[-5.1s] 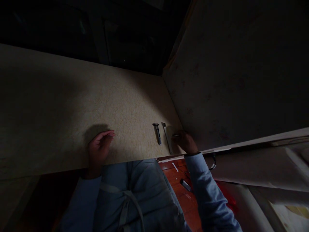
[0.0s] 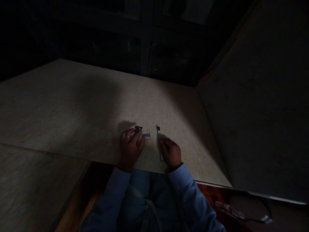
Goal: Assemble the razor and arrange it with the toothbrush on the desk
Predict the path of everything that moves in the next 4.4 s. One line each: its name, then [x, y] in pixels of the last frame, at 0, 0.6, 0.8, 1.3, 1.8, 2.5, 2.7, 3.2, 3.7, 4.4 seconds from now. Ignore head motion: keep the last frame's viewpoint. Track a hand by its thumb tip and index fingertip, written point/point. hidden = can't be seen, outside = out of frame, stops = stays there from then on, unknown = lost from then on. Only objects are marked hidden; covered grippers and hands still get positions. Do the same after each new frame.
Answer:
silver and black razor handle: [135, 135] [137, 136] [137, 136] [135, 137] [135, 137] [134, 139] [134, 139] [134, 139] [134, 139] [133, 143]
left hand: [144, 136]/[142, 130] [149, 141]/[149, 129] [140, 139]/[137, 129] [136, 143]/[135, 132] [135, 141]/[134, 134] [129, 137]/[129, 135] [128, 137]/[129, 136] [129, 138]/[131, 137] [133, 135]/[132, 131] [134, 137]/[134, 134]
right hand: [161, 142]/[158, 140] [162, 142]/[158, 141] [163, 142]/[159, 141] [163, 142]/[159, 141] [163, 143]/[159, 141] [167, 143]/[162, 141] [174, 148]/[169, 144] [186, 154]/[182, 150] stops

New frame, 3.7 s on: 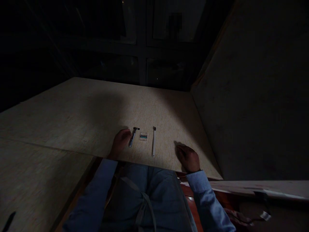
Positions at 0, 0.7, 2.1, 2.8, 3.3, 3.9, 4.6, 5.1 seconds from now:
silver and black razor handle: [132, 138] [130, 139] [147, 143] [151, 141] [153, 146] [156, 154] [159, 151] [160, 145]
black and green razor cartridge: [136, 128] [135, 125] [153, 135] [158, 139] [163, 144] [166, 147] [169, 147] [174, 145]
left hand: [131, 134]/[131, 131] [130, 134]/[131, 132] [152, 138]/[152, 142] [153, 141]/[156, 146] [157, 144]/[156, 153] [161, 147]/[157, 159] [161, 146]/[158, 158] [161, 144]/[162, 146]
right hand: [179, 150]/[175, 147] [179, 149]/[177, 147] [180, 148]/[177, 146] [172, 149]/[171, 142] [160, 151]/[162, 139] [166, 155]/[164, 142] [169, 154]/[169, 141] [172, 152]/[174, 139]

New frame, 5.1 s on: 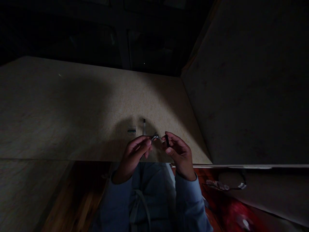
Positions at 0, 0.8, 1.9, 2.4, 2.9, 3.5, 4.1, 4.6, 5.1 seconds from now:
silver and black razor handle: [150, 142] [152, 141] [157, 144] [157, 144] [158, 144] [157, 144] [157, 143] [157, 150] [157, 150]
black and green razor cartridge: [167, 140] [173, 138] [189, 145] [183, 142] [178, 142] [174, 144] stops
left hand: [151, 141]/[153, 142] [158, 141]/[156, 136] [162, 145]/[162, 141] [161, 144]/[161, 140] [161, 144]/[160, 139] [160, 142]/[161, 141] [157, 141]/[159, 142] [156, 141]/[158, 140] [154, 141]/[157, 138]
right hand: [164, 149]/[166, 133] [169, 145]/[175, 132] [186, 152]/[189, 139] [181, 150]/[183, 138] [177, 149]/[178, 138] [172, 151]/[174, 138] [172, 151]/[175, 139] [171, 148]/[177, 139] [170, 147]/[176, 139]

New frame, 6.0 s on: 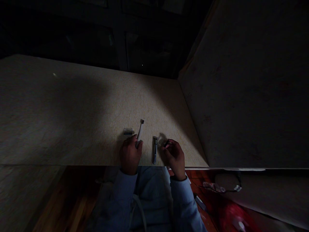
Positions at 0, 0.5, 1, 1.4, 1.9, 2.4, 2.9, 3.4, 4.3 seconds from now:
black and green razor cartridge: [167, 143] [166, 145] [166, 151] [164, 151] [156, 157] [152, 152] [154, 147] [155, 141] [156, 150]
white toothbrush: [140, 134] [138, 133] [135, 142] [136, 144] [140, 157] [142, 152] [144, 151] [147, 155] [144, 156]
left hand: [141, 141]/[138, 136] [136, 138]/[134, 134] [139, 151]/[139, 136] [136, 152]/[146, 158] [138, 169]/[146, 173] [138, 160]/[141, 173] [142, 156]/[136, 172] [145, 157]/[137, 175] [141, 158]/[134, 176]
right hand: [163, 148]/[167, 141] [162, 149]/[167, 142] [164, 159]/[165, 147] [161, 163]/[163, 143] [152, 170]/[156, 147] [148, 163]/[151, 143] [152, 153]/[152, 139] [155, 150]/[155, 135] [156, 157]/[152, 140]

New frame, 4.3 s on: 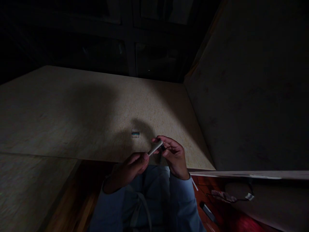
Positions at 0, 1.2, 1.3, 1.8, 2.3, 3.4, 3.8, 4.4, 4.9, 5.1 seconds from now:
black and green razor cartridge: [162, 146] [161, 142] [160, 142] [159, 139] [154, 143] [150, 152] [151, 152] [163, 148] stops
white toothbrush: [151, 153] [151, 147] [149, 145] [140, 137] [141, 139] [140, 140] [142, 141] [152, 151] stops
left hand: [149, 154]/[142, 170] [149, 148]/[144, 163] [148, 145]/[143, 160] [149, 142]/[146, 148] [152, 142]/[148, 149] [148, 141]/[148, 149] [151, 141]/[151, 149] [150, 149]/[151, 169] [149, 149]/[149, 167] [149, 150]/[147, 168]
right hand: [162, 152]/[158, 138] [160, 147]/[159, 135] [159, 148]/[159, 135] [155, 148]/[160, 135] [151, 148]/[153, 137] [149, 160]/[148, 144] [150, 161]/[149, 145] [161, 154]/[161, 141] stops

